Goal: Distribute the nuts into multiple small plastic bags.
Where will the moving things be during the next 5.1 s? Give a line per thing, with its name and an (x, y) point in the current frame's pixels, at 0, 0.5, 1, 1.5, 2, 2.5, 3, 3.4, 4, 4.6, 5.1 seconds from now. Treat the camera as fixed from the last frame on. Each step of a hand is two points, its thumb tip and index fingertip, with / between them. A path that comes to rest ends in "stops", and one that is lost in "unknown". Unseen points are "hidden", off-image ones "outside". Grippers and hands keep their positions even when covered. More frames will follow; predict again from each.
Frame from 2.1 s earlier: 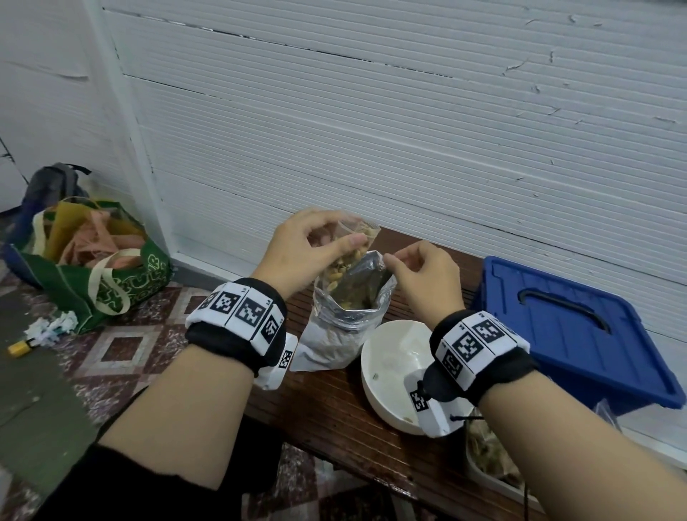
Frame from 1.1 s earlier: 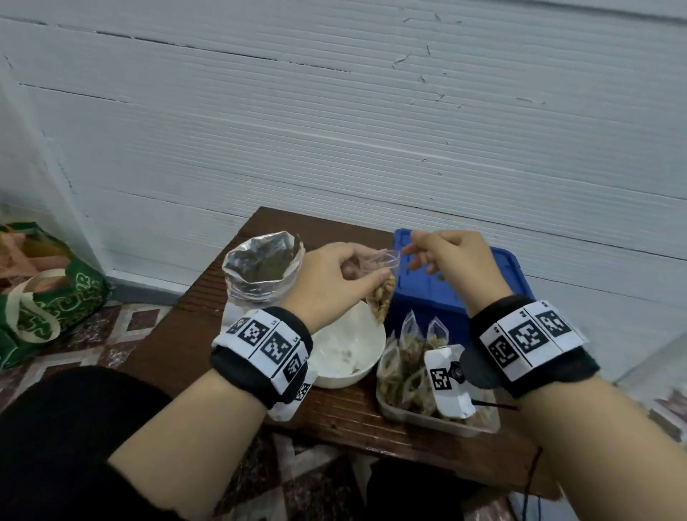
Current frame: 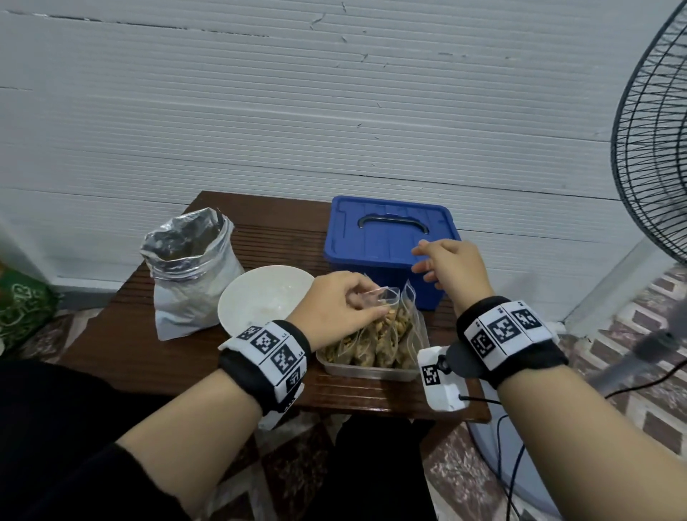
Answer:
small clear plastic bag: (380, 320) (383, 333) (381, 335) (350, 342) hidden hidden hidden hidden hidden hidden hidden
small clear plastic bag: hidden hidden hidden hidden hidden (281, 316) (290, 277) (294, 262) (296, 262) (286, 265) (283, 264)
left hand: (389, 311)/(381, 297) (392, 329)/(390, 297) (388, 309)/(379, 289) (276, 301)/(272, 292) (280, 332)/(276, 290) (282, 337)/(285, 314) (281, 271)/(291, 280) (282, 272)/(284, 261) (268, 251)/(274, 257) (305, 296)/(306, 240) (307, 287)/(301, 244)
right hand: (423, 240)/(411, 252) (420, 245)/(408, 257) (400, 255)/(392, 266) (359, 240)/(355, 252) (306, 252)/(302, 260) (304, 258)/(299, 264) (302, 261)/(306, 246) (312, 261)/(309, 266) (317, 262)/(314, 265) (299, 265)/(296, 267) (300, 243)/(298, 270)

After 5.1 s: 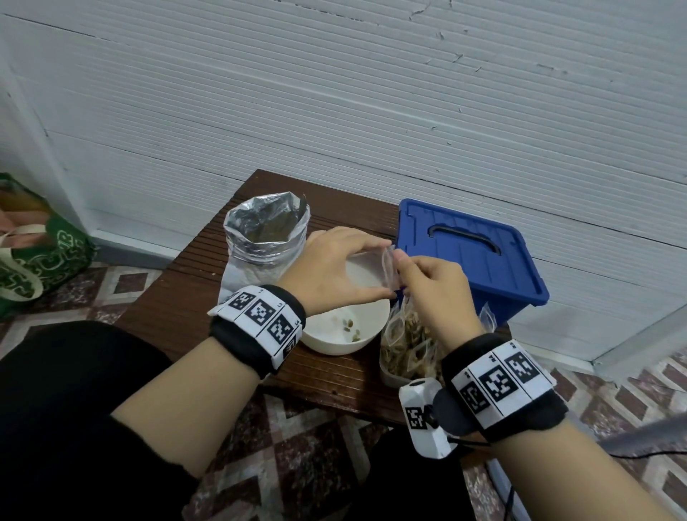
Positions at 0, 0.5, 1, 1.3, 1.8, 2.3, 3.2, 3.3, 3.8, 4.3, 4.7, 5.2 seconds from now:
small clear plastic bag: (371, 269) (368, 268) (341, 241) (264, 206) (212, 194) (229, 210) (217, 198) (222, 199) (252, 202) (221, 183) (232, 192) (233, 195)
metal spoon: (302, 208) (302, 208) (302, 208) (302, 208) (302, 208) (282, 227) (313, 213) (316, 206) (286, 166) (312, 160) (273, 218) (284, 220)
left hand: (396, 298)/(391, 250) (391, 285)/(387, 255) (362, 260)/(355, 222) (286, 213)/(278, 179) (236, 210)/(227, 177) (250, 221)/(244, 192) (242, 211)/(231, 182) (244, 214)/(233, 182) (276, 215)/(266, 188) (244, 189)/(233, 180) (252, 198)/(243, 190) (254, 201)/(245, 194)
right hand: (396, 251)/(385, 277) (398, 262)/(393, 263) (384, 223)/(375, 230) (333, 200)/(326, 210) (293, 199)/(303, 194) (284, 210)/(282, 215) (367, 195)/(345, 191) (374, 191)/(352, 183) (322, 131)/(304, 136) (359, 120)/(344, 121) (277, 214)/(268, 216) (290, 203)/(282, 213)

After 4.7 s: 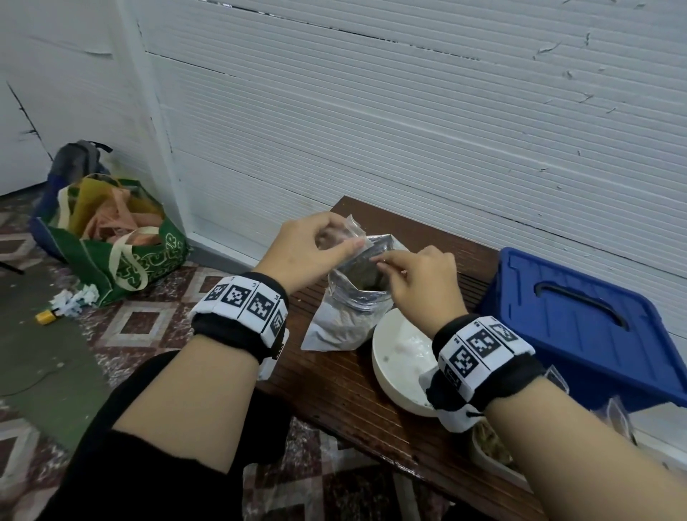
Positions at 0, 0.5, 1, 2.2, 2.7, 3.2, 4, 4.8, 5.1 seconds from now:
small clear plastic bag: (342, 236) (343, 240) (335, 233) (345, 235) (344, 233) (346, 235) (343, 244) (360, 255) (357, 246)
metal spoon: (376, 264) (386, 267) (417, 252) (426, 201) (387, 267) (391, 271) (432, 237) (413, 234) (411, 221)
left hand: (362, 245)/(351, 234) (364, 249)/(353, 238) (357, 246)/(345, 230) (371, 245)/(357, 234) (367, 242)/(355, 232) (370, 244)/(355, 233) (365, 258)/(353, 240) (382, 276)/(373, 244) (378, 267)/(370, 236)
right hand: (382, 262)/(371, 261) (395, 251)/(385, 259) (475, 223)/(458, 227) (498, 164)/(482, 163) (389, 257)/(385, 262) (389, 256)/(389, 268) (500, 208)/(487, 215) (461, 208)/(443, 215) (470, 183)/(457, 188)

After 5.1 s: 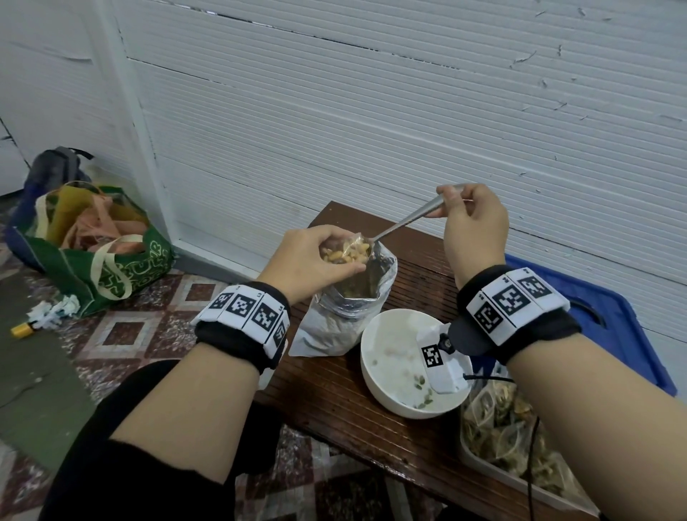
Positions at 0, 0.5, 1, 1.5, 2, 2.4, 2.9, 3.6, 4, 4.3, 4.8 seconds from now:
small clear plastic bag: (343, 251) (330, 237) (339, 233) (352, 248) (418, 275) (486, 336) (494, 388) (488, 403) (485, 410) stops
metal spoon: (396, 226) (410, 240) (379, 273) (383, 263) stops
left hand: (364, 272)/(356, 241) (356, 250)/(347, 236) (363, 235)/(356, 217) (365, 231)/(360, 213) (435, 273)/(436, 245) (504, 337)/(505, 318) (521, 393)/(515, 374) (517, 401)/(520, 382) (522, 418)/(522, 378) (473, 366)/(473, 368) (417, 391)/(405, 338)
right hand: (452, 188)/(440, 192) (459, 203)/(453, 210) (380, 258)/(387, 266) (405, 234)/(404, 245) (458, 241)/(450, 262) (599, 285)/(559, 299) (632, 323)/(600, 333) (631, 334)/(600, 341) (621, 335)/(589, 342) (598, 334)/(573, 342) (516, 333)/(504, 337)

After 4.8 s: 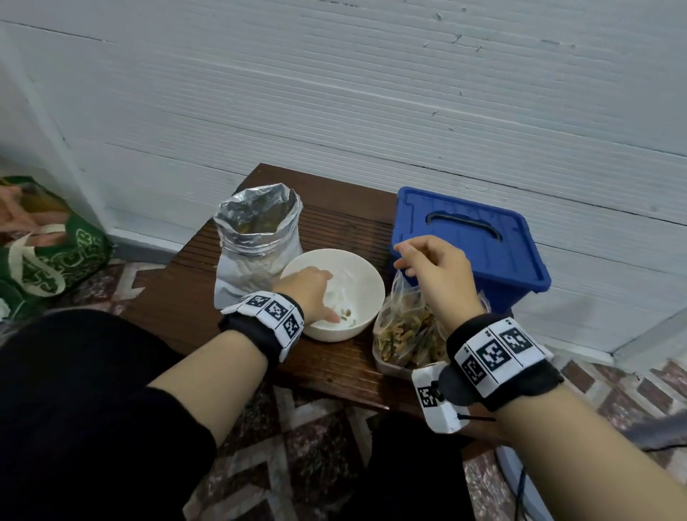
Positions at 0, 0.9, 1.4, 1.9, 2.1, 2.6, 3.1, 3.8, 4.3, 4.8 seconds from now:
small clear plastic bag: hidden (341, 304) (359, 254) (365, 237) (360, 244) (334, 269) (324, 278) (330, 282) (309, 245) (205, 183)
left hand: (339, 320)/(328, 276) (331, 309)/(328, 297) (344, 240)/(343, 245) (337, 220)/(335, 227) (329, 232)/(326, 236) (350, 307)/(350, 224) (339, 314)/(347, 257) (346, 308)/(348, 271) (328, 263)/(322, 224) (230, 192)/(211, 161)
right hand: (404, 245)/(396, 251) (396, 238)/(388, 245) (373, 252)/(382, 236) (385, 244)/(397, 226) (385, 250)/(398, 231) (354, 258)/(356, 238) (342, 270)/(352, 258) (362, 276)/(374, 262) (374, 272)/(370, 263) (312, 260)/(309, 248)

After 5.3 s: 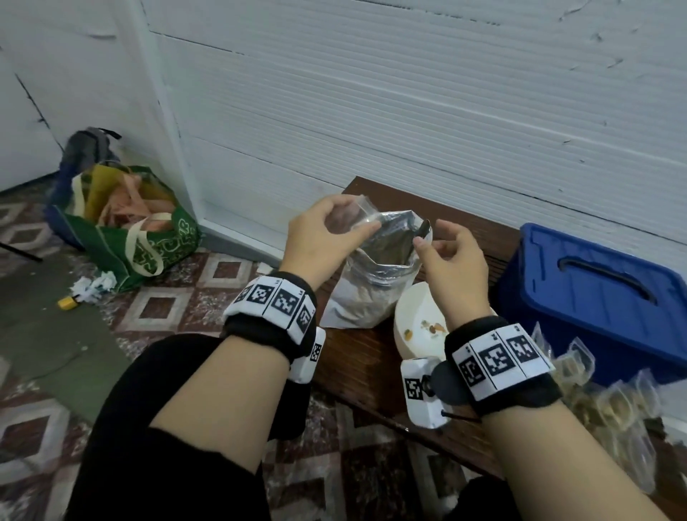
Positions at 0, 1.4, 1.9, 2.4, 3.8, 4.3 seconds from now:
small clear plastic bag: (352, 217) (372, 231) (370, 229) (372, 231) (368, 217) (369, 216)
metal spoon: (420, 236) (413, 254) (428, 249) (461, 209) (396, 252) (413, 250)
left hand: (377, 229)/(360, 205) (396, 243)/(383, 219) (392, 243)/(381, 215) (392, 249)/(382, 218) (389, 223)/(376, 214) (393, 223)/(378, 216)
right hand: (419, 236)/(434, 219) (445, 225)/(441, 231) (493, 216)/(467, 223) (548, 175)/(519, 178) (396, 244)/(395, 258) (420, 230)/(409, 240)

